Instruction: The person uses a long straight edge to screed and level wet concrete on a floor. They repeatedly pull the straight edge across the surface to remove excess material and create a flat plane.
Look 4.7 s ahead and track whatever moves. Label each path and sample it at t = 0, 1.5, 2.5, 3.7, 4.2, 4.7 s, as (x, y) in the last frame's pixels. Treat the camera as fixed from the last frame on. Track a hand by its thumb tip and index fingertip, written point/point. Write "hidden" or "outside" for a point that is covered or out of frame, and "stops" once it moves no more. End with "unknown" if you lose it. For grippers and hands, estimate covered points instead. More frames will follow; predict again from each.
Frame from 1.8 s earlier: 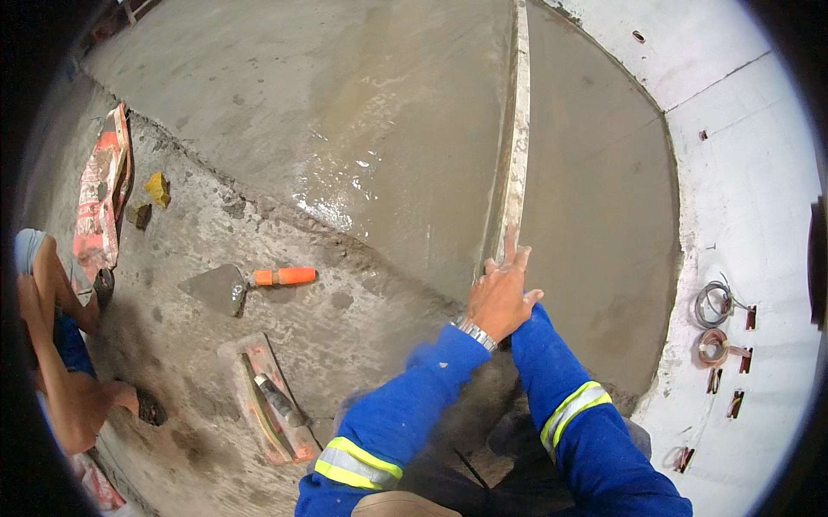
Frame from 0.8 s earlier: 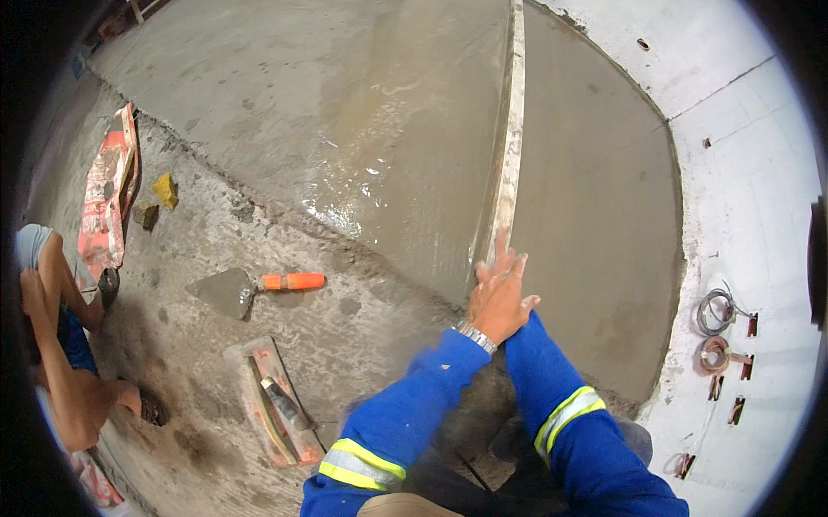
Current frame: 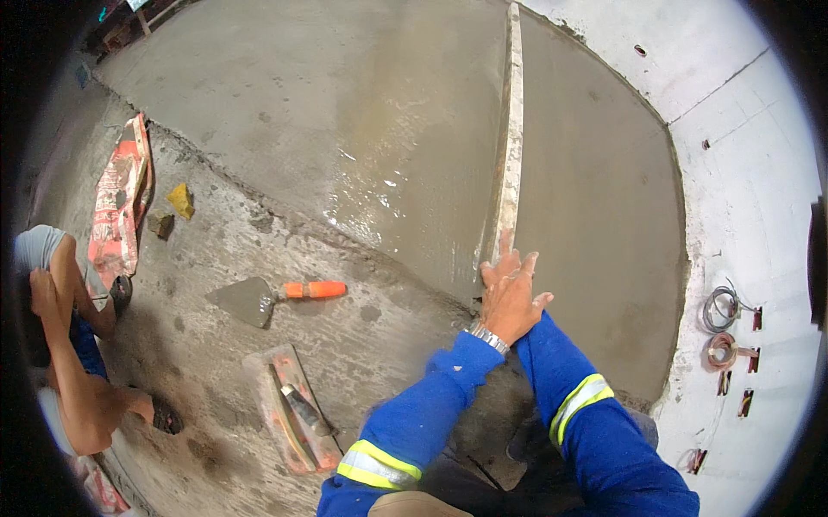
long metal straight edge: (512, 145) (484, 85) (354, 62) (331, 78) (335, 77) (355, 62)
left hand: (542, 295)/(529, 252) (434, 243)/(399, 215) (287, 199)/(266, 178) (284, 153)/(248, 151) (288, 153)/(256, 153) (313, 124)/(286, 120)
right hand: (490, 278)/(511, 246) (463, 138)/(438, 122) (335, 109)/(321, 97) (510, 361)/(494, 351) (500, 356)/(487, 347) (498, 359)/(484, 348)

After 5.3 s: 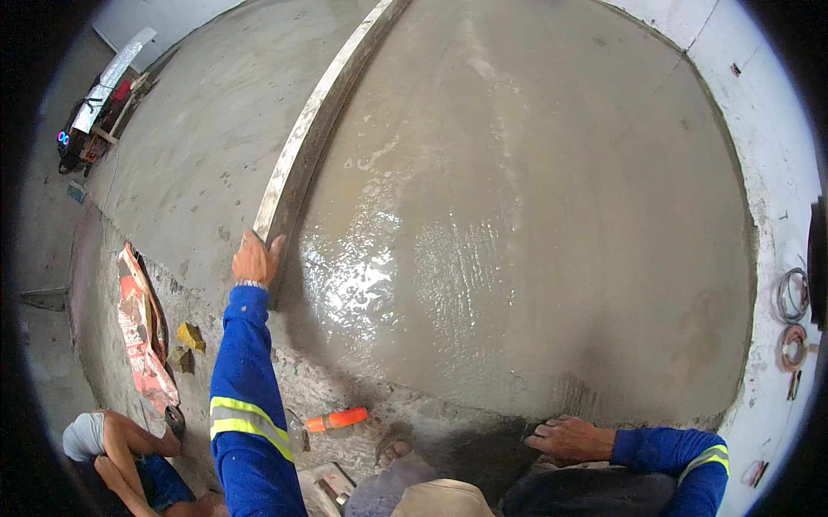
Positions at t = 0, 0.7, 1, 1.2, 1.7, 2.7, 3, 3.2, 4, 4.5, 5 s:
long metal straight edge: (329, 90) (339, 94) (357, 78) (345, 92) (359, 93) (357, 113) (359, 102) (353, 117) (388, 102) (411, 110) (360, 109)
left hand: (281, 237)/(251, 238) (288, 258)/(257, 256) (297, 232)/(265, 231) (295, 242)/(263, 240) (300, 241)/(271, 236) (298, 260)/(266, 253) (304, 245)/(272, 237) (303, 260)/(270, 254) (297, 267)/(267, 257) stops
right hand: (544, 449)/(536, 441) (536, 458)/(532, 439) (537, 458)/(533, 439) (534, 456)/(530, 437) (538, 455)/(533, 436) (513, 344)/(503, 321) (369, 173)/(358, 155) (341, 146)/(331, 138) (361, 163)/(347, 145) (375, 169)/(362, 151) (333, 149)/(333, 148)

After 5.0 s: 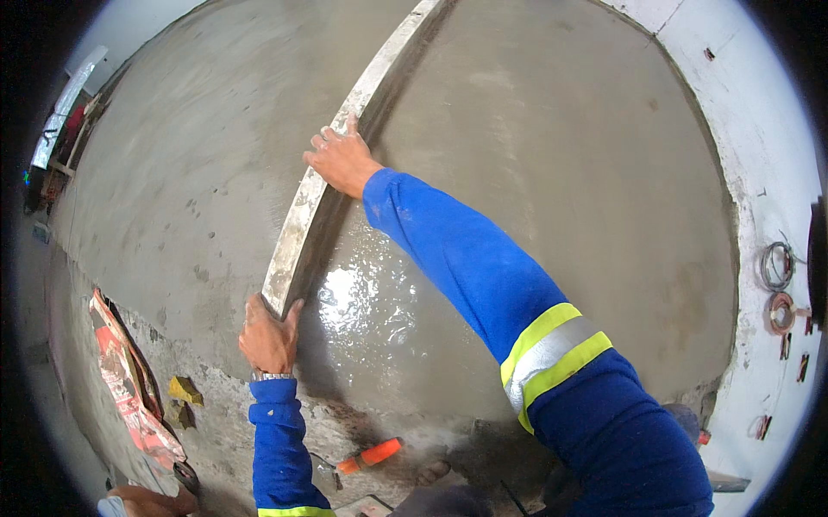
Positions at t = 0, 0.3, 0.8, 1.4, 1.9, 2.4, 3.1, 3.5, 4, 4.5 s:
long metal straight edge: (349, 114) (335, 113) (341, 112) (353, 126) (361, 125) (379, 114) (408, 101) (407, 142) (416, 100) (426, 158)
left hand: (296, 303)/(258, 302) (296, 304)/(260, 300) (297, 314)/(262, 306) (303, 340)/(270, 330) (311, 342)/(278, 331) (326, 314)/(291, 303) (341, 297)/(309, 284) (327, 357)/(295, 344) (343, 293)/(309, 274) (328, 373)/(296, 360)
right hand: (319, 162)/(318, 160) (309, 160)/(307, 156) (319, 168)/(307, 158) (332, 197)/(314, 176) (344, 200)/(323, 177) (363, 173)/(345, 154) (387, 164)/(369, 140) (381, 221)/(358, 193) (394, 160)/(379, 136) (391, 245)/(367, 211)

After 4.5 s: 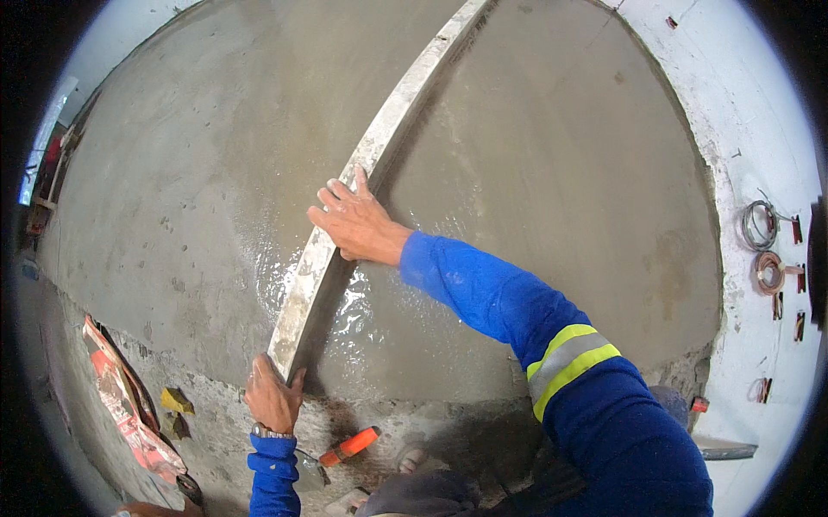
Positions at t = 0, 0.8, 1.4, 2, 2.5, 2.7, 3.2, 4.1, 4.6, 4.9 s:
long metal straight edge: (369, 153) (379, 125) (401, 105) (389, 170) (402, 121) (411, 143) (415, 174) (439, 169) (451, 149) (458, 193)
left hand: (298, 368)/(267, 358) (310, 327)/(278, 312) (316, 293)/(282, 275) (313, 375)/(282, 363) (324, 309)/(290, 298) (335, 340)/(304, 330) (348, 376)/(317, 370) (357, 400)/(326, 393) (366, 373)/(333, 363) (355, 422)/(326, 410)
right hand: (344, 240)/(318, 210) (359, 195)/(342, 167) (376, 169)/(361, 140) (367, 243)/(347, 215) (383, 180)/(364, 151) (392, 206)/(372, 177) (398, 240)/(374, 211) (408, 268)/(383, 240) (414, 235)/(394, 210) (415, 305)/(393, 273)

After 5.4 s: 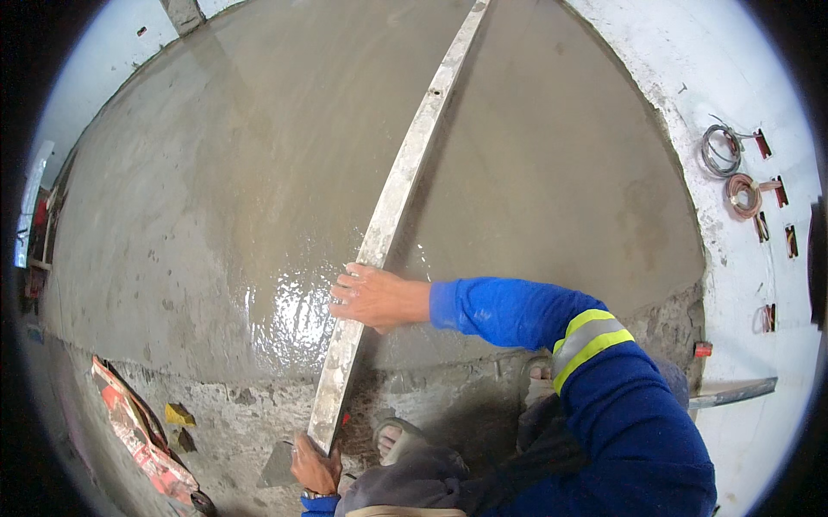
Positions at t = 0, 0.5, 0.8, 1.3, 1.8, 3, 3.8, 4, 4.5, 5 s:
long metal straight edge: (391, 209) (400, 206) (378, 145) (347, 102) (364, 121) (381, 102) (399, 95) (406, 95) (408, 127) (427, 124)
left hand: (335, 448)/(303, 435) (334, 480)/(299, 469) (331, 457)/(299, 449) (345, 347)/(308, 338) (376, 339)/(332, 329) (392, 316)/(349, 312) (412, 304)/(379, 300) (420, 305)/(380, 299) (438, 317)/(407, 316) (453, 307)/(421, 304)
right hand: (376, 317)/(337, 304) (391, 290)/(364, 276) (371, 246)/(338, 232) (344, 132)/(333, 129) (358, 203)/(332, 197) (347, 217)/(354, 209) (371, 204)/(377, 198) (377, 203)/(382, 197) (390, 217)/(397, 212) (400, 209)/(407, 203)

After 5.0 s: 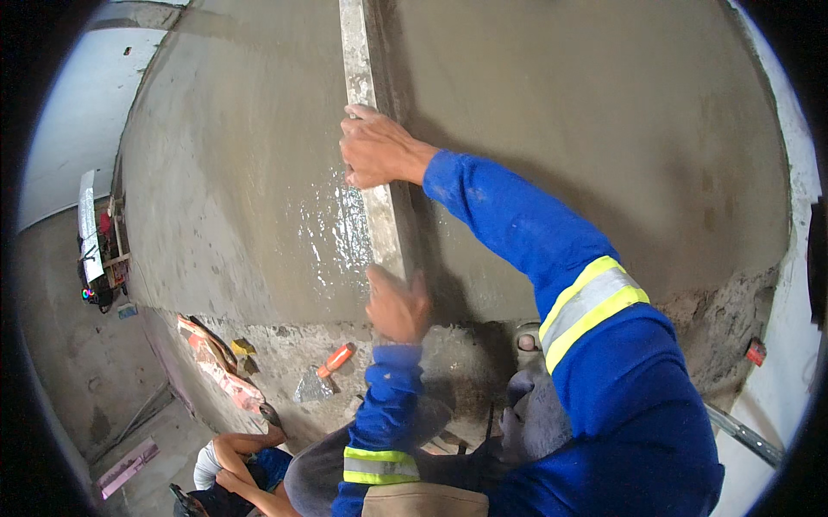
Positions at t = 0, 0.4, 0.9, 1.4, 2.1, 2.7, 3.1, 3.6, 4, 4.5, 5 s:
long metal straight edge: (357, 65) (360, 46) (366, 29) (375, 28) (399, 11) (419, 9) (429, 12) (448, 19) (459, 11) (462, 9) outside
left hand: (416, 270)/(380, 269) (424, 259)/(384, 254) (429, 263)/(385, 255) (445, 260)/(407, 254) (463, 251)/(426, 241) (483, 254)/(443, 240) (496, 249)/(456, 239) (514, 254)/(478, 242) (528, 251)/(494, 236) (535, 258)/(496, 235) (540, 246)/(505, 223)
right hand: (350, 170)/(362, 157) (355, 163)/(367, 150) (357, 162)/(369, 147) (372, 155)/(382, 141) (390, 139)/(401, 128) (408, 142)/(420, 127) (414, 133)/(429, 120) (431, 137)/(446, 121) (442, 129)/(457, 116) (452, 135)/(465, 121) (459, 118)/(472, 103)

